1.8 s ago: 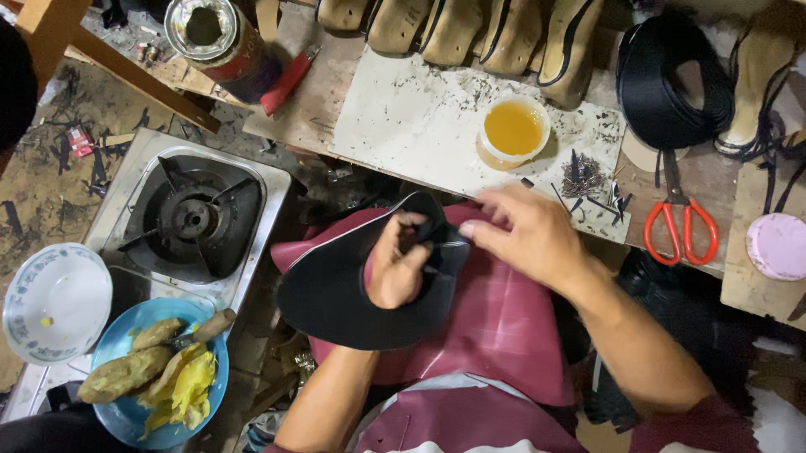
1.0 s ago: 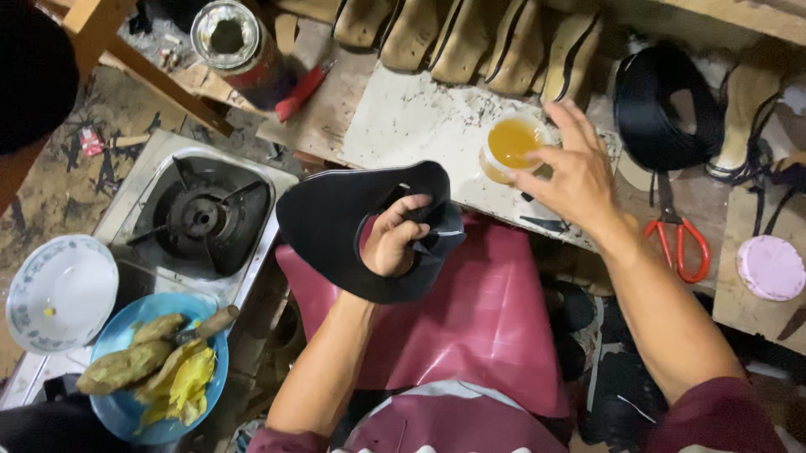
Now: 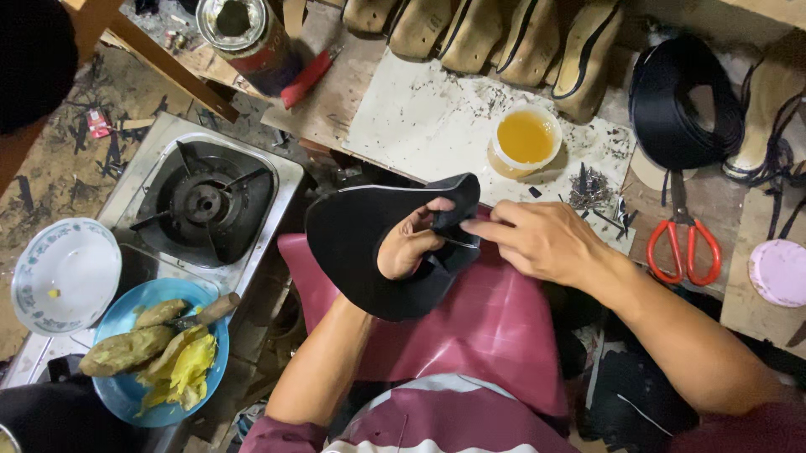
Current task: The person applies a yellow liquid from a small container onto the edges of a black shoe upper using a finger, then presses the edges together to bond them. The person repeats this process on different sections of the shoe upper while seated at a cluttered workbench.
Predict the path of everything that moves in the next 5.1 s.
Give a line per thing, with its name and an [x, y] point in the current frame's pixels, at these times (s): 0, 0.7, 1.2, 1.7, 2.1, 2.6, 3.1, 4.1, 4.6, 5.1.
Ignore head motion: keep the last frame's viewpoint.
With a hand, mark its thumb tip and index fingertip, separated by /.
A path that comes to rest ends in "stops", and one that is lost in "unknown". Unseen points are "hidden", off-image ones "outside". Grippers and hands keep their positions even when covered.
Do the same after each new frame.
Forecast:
black shoe upper: [358, 239] [337, 266] [366, 288] [424, 287] [426, 269] [403, 322] [451, 301] [352, 249] [430, 285] [336, 283]
left hand: [441, 242]/[455, 209] [420, 235]/[431, 212] [449, 227]/[448, 190] [466, 238]/[457, 197] [448, 232]/[438, 191] [446, 248]/[436, 229] [457, 259]/[414, 198] [439, 228]/[447, 234] [444, 227]/[454, 228] [432, 247]/[433, 228]
right hand: [505, 246]/[473, 228] [513, 187]/[533, 147] [499, 256]/[460, 239] [501, 266]/[478, 261] [511, 266]/[484, 258] [462, 255]/[475, 212] [471, 245]/[485, 202] [478, 263]/[468, 235] [491, 254]/[468, 247] [518, 184]/[520, 166]

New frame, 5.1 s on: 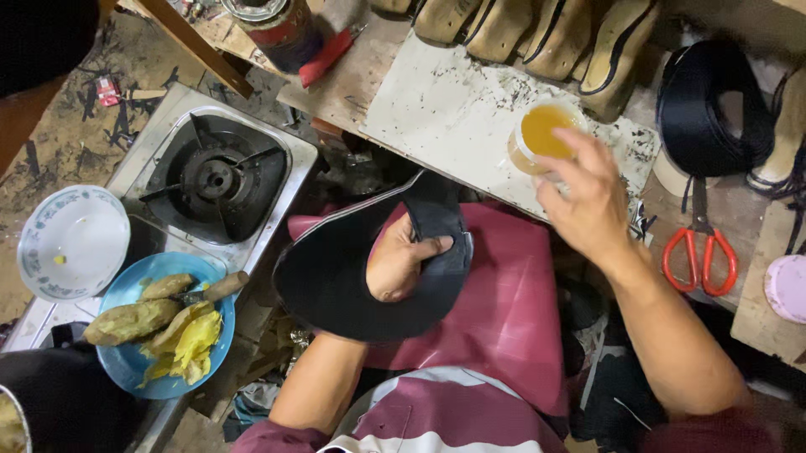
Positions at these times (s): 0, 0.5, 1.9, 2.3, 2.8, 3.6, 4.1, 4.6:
black shoe upper: [346, 271] [351, 230] [388, 311] [440, 265] [395, 272] [433, 268] [452, 275] [426, 280]
left hand: [446, 241]/[448, 222] [438, 216]/[447, 215] [460, 203]/[470, 217] [425, 181]/[433, 177] [410, 176]/[416, 170] [437, 191]/[445, 188] [456, 216]/[451, 228] [438, 217]/[441, 222]
right hand: [539, 182]/[543, 164] [528, 167]/[551, 131] [496, 243]/[471, 229] [518, 226]/[495, 214] [542, 163]/[557, 148] [495, 232]/[466, 217] [490, 220]/[494, 184] [536, 176]/[547, 171]

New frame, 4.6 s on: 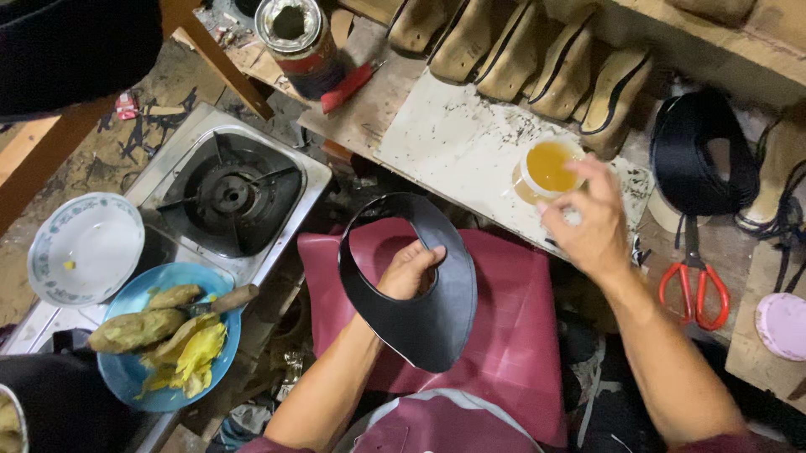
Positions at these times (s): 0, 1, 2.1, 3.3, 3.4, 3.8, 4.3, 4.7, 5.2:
left hand: [445, 244]/[448, 249] [447, 239]/[460, 230] [454, 262]/[467, 259] [427, 264]/[442, 274] [430, 267]/[446, 274] [438, 267]/[455, 276] [434, 257]/[450, 270] [413, 247]/[423, 230] [426, 254]/[442, 238]
right hand: [539, 210]/[549, 206] [498, 280]/[486, 258] [500, 273]/[478, 259] [548, 202]/[560, 197] [542, 221]/[545, 216] [500, 287]/[477, 282] [500, 294]/[481, 285] [534, 220]/[532, 202] [532, 217]/[540, 211]

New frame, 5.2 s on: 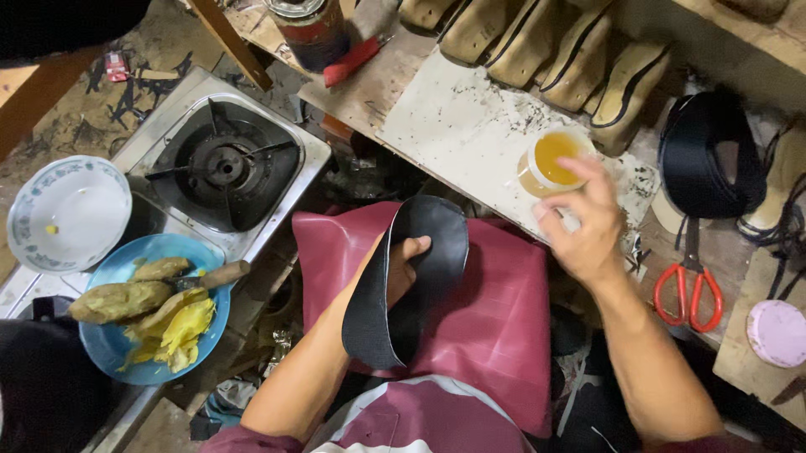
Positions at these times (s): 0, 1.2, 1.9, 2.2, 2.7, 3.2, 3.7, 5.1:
black shoe upper: [418, 283] [442, 279] [430, 279] [436, 284] [439, 294] [428, 267] [394, 237] [416, 233]
left hand: [426, 241]/[443, 225] [442, 242]/[456, 235] [441, 240]/[451, 225] [445, 246]/[455, 230] [452, 254]/[463, 238] [428, 229]/[447, 230] [412, 248]/[421, 264] [438, 250]/[447, 273]
right hand: [536, 210]/[544, 204] [530, 195]/[548, 164] [546, 192]/[566, 166] [502, 255]/[498, 229] [504, 255]/[481, 238] [458, 271]/[463, 229] [528, 209]/[545, 181] [475, 265]/[455, 255]

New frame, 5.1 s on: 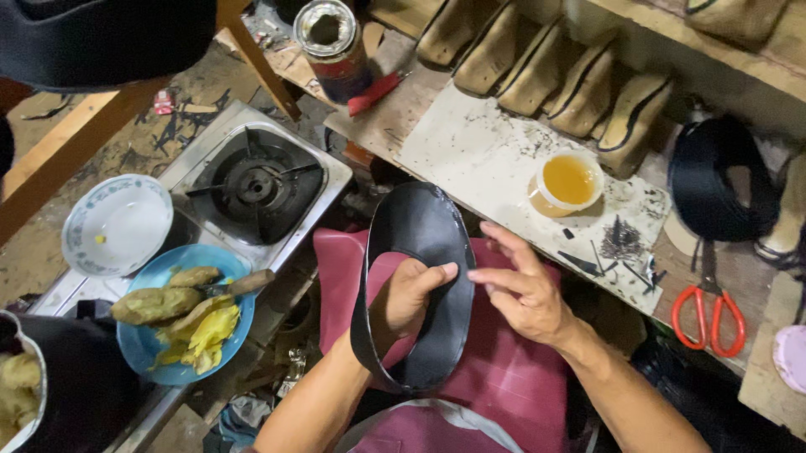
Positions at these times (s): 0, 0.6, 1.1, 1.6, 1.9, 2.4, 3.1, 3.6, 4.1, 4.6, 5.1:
black shoe upper: [431, 252] [429, 254] [415, 236] [419, 228] [423, 228] [425, 224] [439, 223] [451, 230] [448, 229] [488, 294] outside
left hand: [451, 269]/[460, 291] [451, 269]/[440, 289] [437, 251]/[446, 266] [446, 245]/[456, 263] [454, 267]/[464, 273] [451, 268]/[459, 278] [466, 277]/[475, 280] [482, 284]/[494, 288] [481, 284]/[493, 288] [522, 358]/[527, 347] [490, 368]/[498, 352]
right hand: [488, 285]/[468, 274] [511, 249]/[516, 224] [549, 218]/[561, 214] [483, 295]/[472, 275] [468, 291]/[481, 255] [485, 294]/[465, 278] [481, 332]/[470, 329] [496, 339]/[486, 334] [531, 327]/[519, 310] [528, 423]/[592, 385] outside

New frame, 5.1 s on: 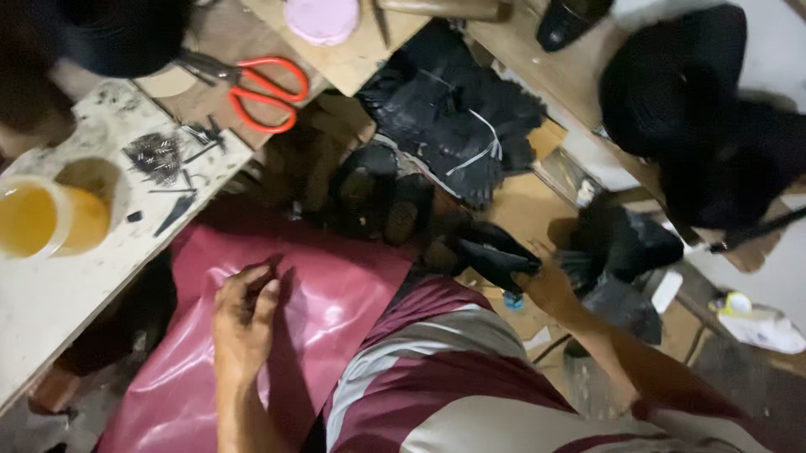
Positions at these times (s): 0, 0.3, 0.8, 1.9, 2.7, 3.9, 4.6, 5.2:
black shoe upper: [491, 254] [510, 280] [514, 277] [502, 248] hidden hidden hidden hidden
black shoe upper: [116, 28] [116, 28] [116, 28] [116, 28] [116, 28] [3, 191] [177, 400] [212, 404]
left hand: [272, 286]/[263, 270] [260, 295]/[252, 280] [256, 299]/[250, 284] [275, 284]/[272, 269] [188, 364]/[183, 349] [133, 392]/[110, 387] [51, 326]/[57, 316] [125, 302]/[147, 324]
right hand: [507, 271]/[532, 233] [518, 283]/[550, 270] [532, 287]/[545, 272] [469, 287]/[466, 277] [178, 10]/outside [103, 139]/outside [163, 262]/[134, 243] [168, 278]/[137, 271]

